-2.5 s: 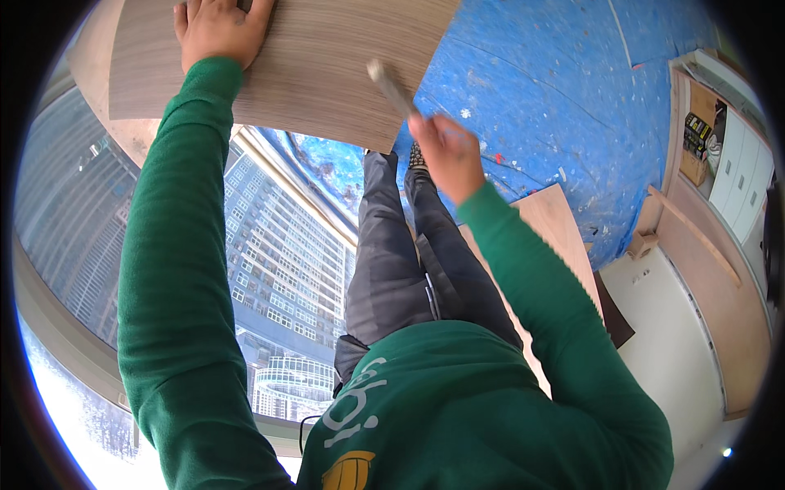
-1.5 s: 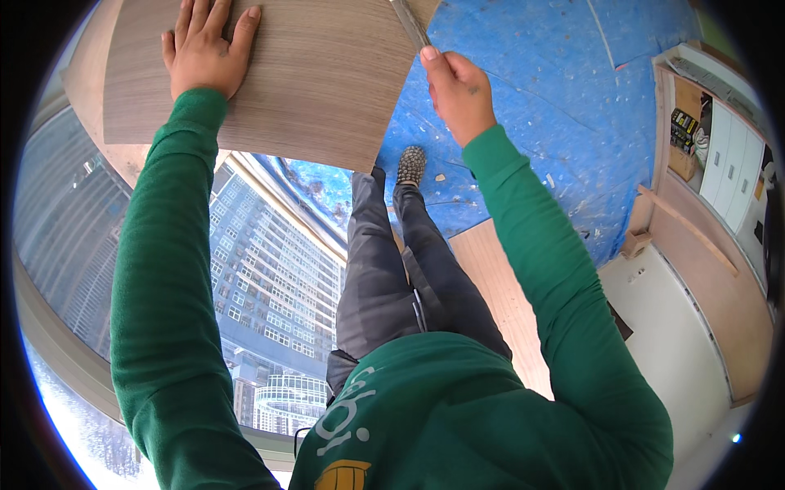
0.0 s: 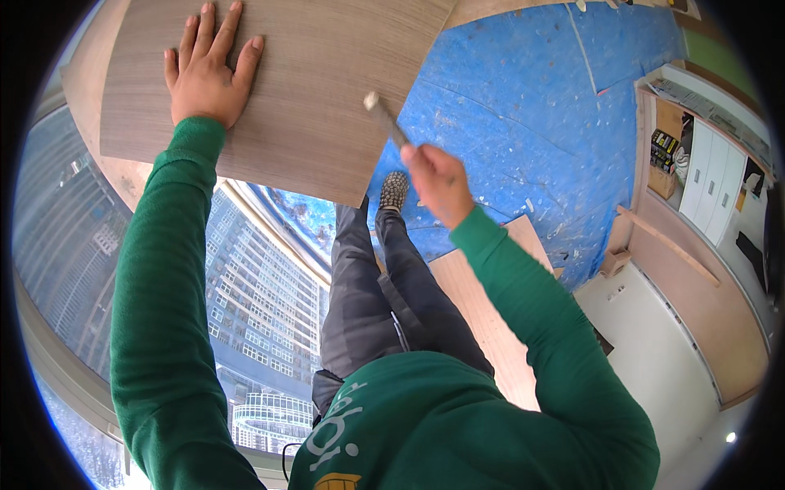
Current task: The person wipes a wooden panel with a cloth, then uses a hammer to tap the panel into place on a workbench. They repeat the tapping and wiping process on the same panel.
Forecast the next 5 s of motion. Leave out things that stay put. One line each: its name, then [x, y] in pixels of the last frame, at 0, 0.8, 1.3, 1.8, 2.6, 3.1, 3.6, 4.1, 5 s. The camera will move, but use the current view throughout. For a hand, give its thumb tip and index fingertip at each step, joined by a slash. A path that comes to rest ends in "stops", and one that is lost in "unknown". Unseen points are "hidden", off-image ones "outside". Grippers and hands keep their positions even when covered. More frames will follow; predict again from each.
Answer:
wood-grain panel: hidden hidden hidden [266, 75] [265, 73] [263, 73] [260, 84] [271, 113] [294, 123]
metal file with black handle: [400, 140] [432, 38] [406, 97] [372, 247] [437, 234] [473, 239] [484, 236] [401, 200] [372, 174]
right hand: [406, 129]/[416, 158] [430, 63]/[438, 98] [402, 110]/[417, 142] [378, 260]/[393, 257] [430, 250]/[434, 258] [464, 255]/[468, 264] [475, 254]/[478, 266] [413, 229]/[418, 242] [385, 209]/[400, 226]

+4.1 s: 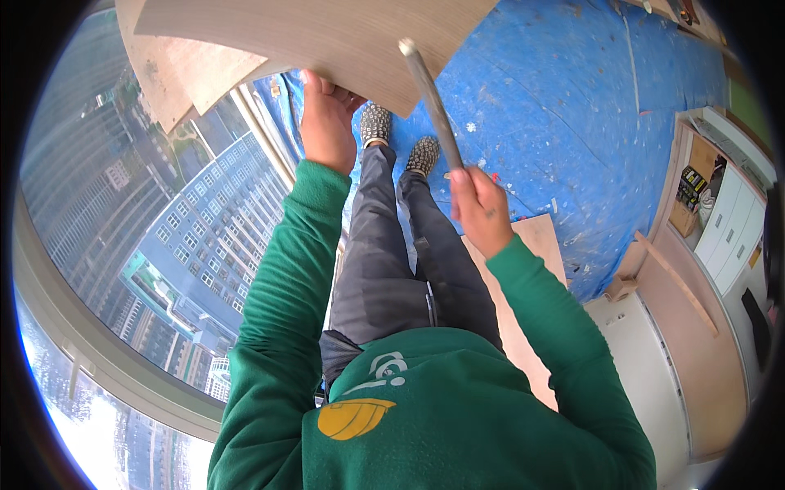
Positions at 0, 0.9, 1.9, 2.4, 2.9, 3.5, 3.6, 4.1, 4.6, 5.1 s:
wood-grain panel: [325, 24] [349, 34] [340, 32] [338, 34] [340, 34] [340, 34] [340, 34] [347, 35] [346, 32] [326, 11]
metal file with black handle: [446, 137] [422, 101] [419, 106] [418, 118] [503, 119] [483, 139] [451, 153] [452, 133] [441, 126] [451, 177]
left hand: [304, 70]/[344, 55] [297, 74]/[359, 59] [302, 74]/[354, 58] [309, 73]/[355, 59] [424, 132]/[405, 130] [328, 82]/[318, 87] [294, 58]/[290, 62] outside outside [411, 114]/[431, 41]
right hand: [455, 170]/[455, 189] [430, 139]/[440, 165] [427, 138]/[436, 162] [438, 136]/[448, 163] [501, 141]/[492, 167] [487, 167]/[490, 187] [470, 174]/[486, 187] [464, 146]/[496, 153] [454, 140]/[484, 142] [468, 191]/[491, 200]

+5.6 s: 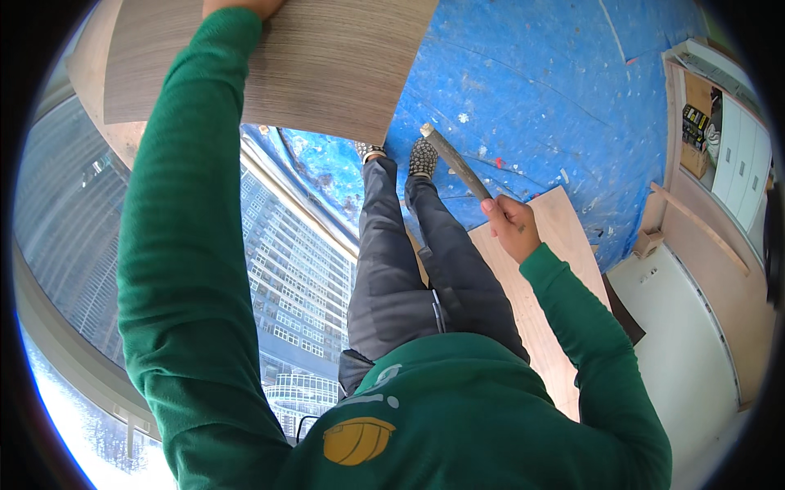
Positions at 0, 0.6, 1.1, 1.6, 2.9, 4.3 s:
wood-grain panel: [288, 43] [285, 52] [281, 60] [283, 61] outside outside
metal file with black handle: [470, 178] [406, 144] [399, 146] [398, 128] outside hidden
right hand: [480, 199]/[491, 219] [418, 179]/[429, 207] [412, 175]/[425, 203] [412, 172]/[422, 200] [524, 20]/[529, 22] unknown

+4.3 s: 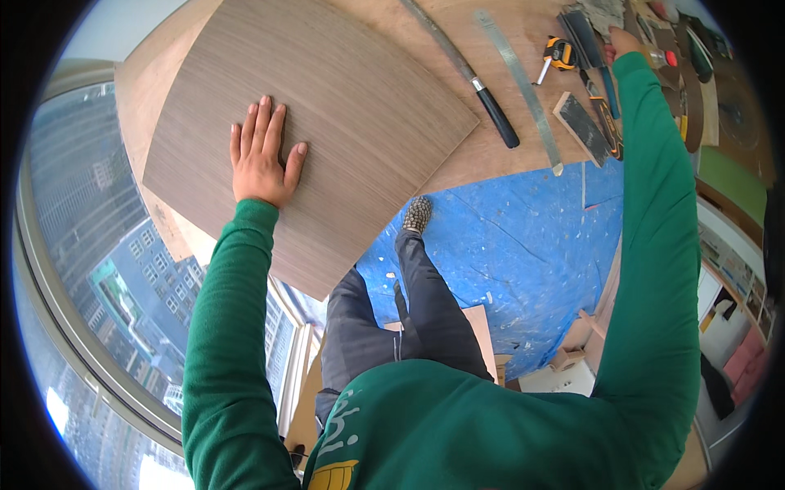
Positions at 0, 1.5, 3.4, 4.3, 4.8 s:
wood-grain panel: [300, 137] [305, 151] [299, 168] stops
beige cloth: [601, 15] [307, 102] [313, 280] [315, 306] [366, 218]
right hand: [607, 26]/[604, 34] [260, 117]/[260, 74] [299, 296]/[290, 278] [329, 285]/[324, 282] [404, 198]/[380, 192]

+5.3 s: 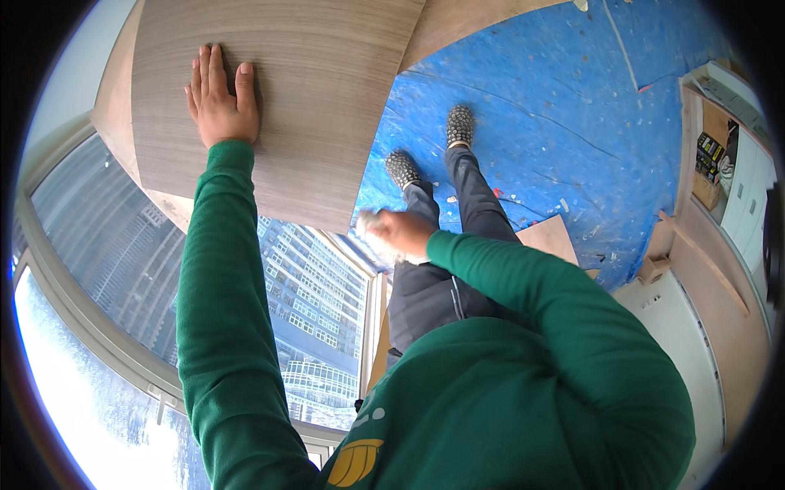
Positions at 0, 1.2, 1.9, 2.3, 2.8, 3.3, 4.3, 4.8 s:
wood-grain panel: [267, 92] [153, 86] hidden hidden hidden hidden hidden hidden
beige cloth: [383, 239] [581, 187] hidden hidden hidden outside hidden hidden
left hand: [247, 64]/[216, 44] [227, 243]/[200, 140] [44, 317]/[44, 318] [37, 316]/[45, 331] unknown
right hand: [372, 229]/[381, 223] [586, 164]/[586, 168] unknown

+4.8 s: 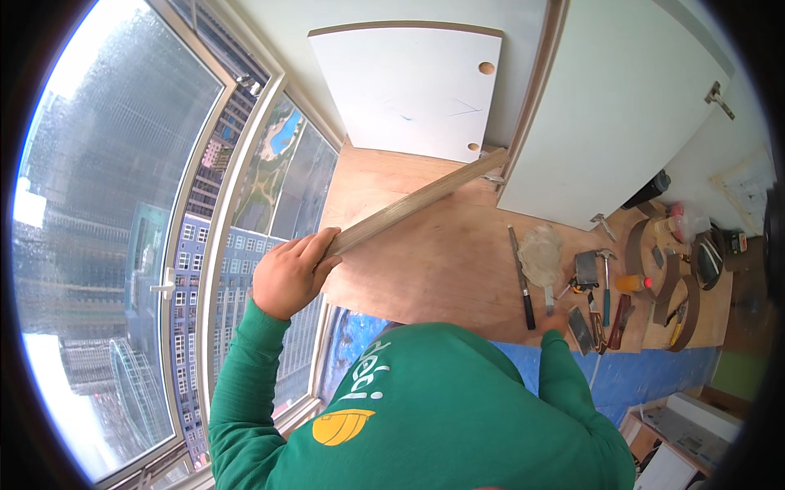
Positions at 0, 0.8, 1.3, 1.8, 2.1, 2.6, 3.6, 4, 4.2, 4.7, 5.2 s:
wood-grain panel: [411, 206] [406, 200] [422, 200] [383, 214] [384, 215] [391, 210] [386, 219] stops
steel ruler: [548, 296] [558, 315] [565, 358] [530, 254] [417, 239] [379, 248] [417, 235] [457, 222] [512, 200] [524, 203] [492, 205]
left hand: [337, 260]/[335, 230] [331, 248]/[362, 211] [342, 262]/[382, 211] [354, 275]/[387, 225] [360, 283]/[385, 238] [360, 286]/[380, 244] [354, 290]/[379, 248] [353, 291]/[380, 248] unknown
right hand: [547, 314]/[554, 311] [556, 329]/[560, 329] [556, 357]/[560, 360] [530, 261]/[532, 266] [432, 253]/[458, 276] [396, 265]/[427, 291] [430, 250]/[460, 265] [469, 235]/[498, 267] [510, 211]/[532, 244] [529, 210]/[550, 243] [500, 217]/[527, 242]

